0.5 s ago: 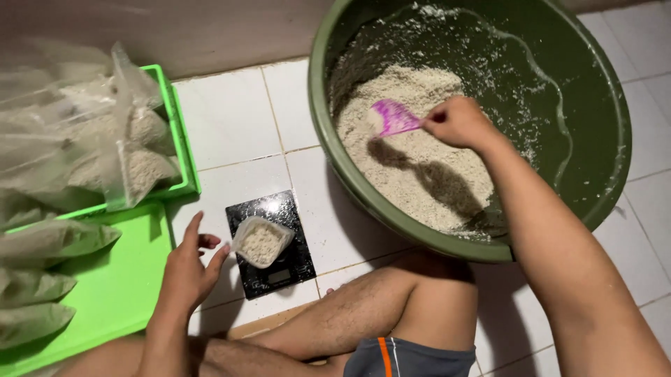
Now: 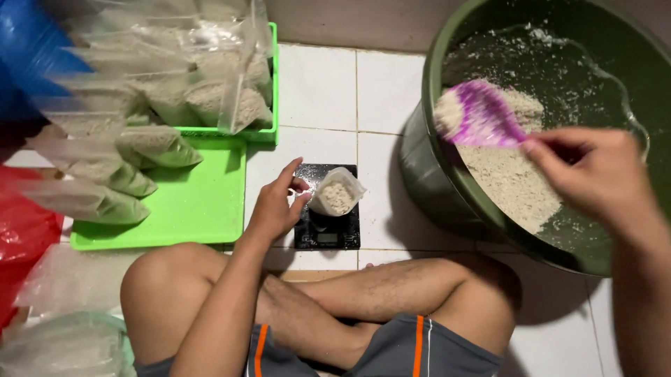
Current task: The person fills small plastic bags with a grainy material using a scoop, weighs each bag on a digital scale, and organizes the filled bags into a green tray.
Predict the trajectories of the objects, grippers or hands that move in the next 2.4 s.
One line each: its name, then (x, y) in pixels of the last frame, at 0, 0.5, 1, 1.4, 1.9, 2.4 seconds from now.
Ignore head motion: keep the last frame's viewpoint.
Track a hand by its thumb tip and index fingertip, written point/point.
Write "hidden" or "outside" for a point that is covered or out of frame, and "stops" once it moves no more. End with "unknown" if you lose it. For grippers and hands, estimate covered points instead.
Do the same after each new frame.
pink plastic scoop: (482, 116) (355, 175) (517, 142) (460, 151) stops
left hand: (305, 198)/(301, 161) (302, 198)/(295, 159) (310, 198)/(313, 189) stops
right hand: (534, 152)/(533, 145) (402, 205)/(395, 187) (546, 182)/(552, 167) (382, 205)/(379, 187) (343, 224)/(340, 181) (357, 201)/(358, 172)

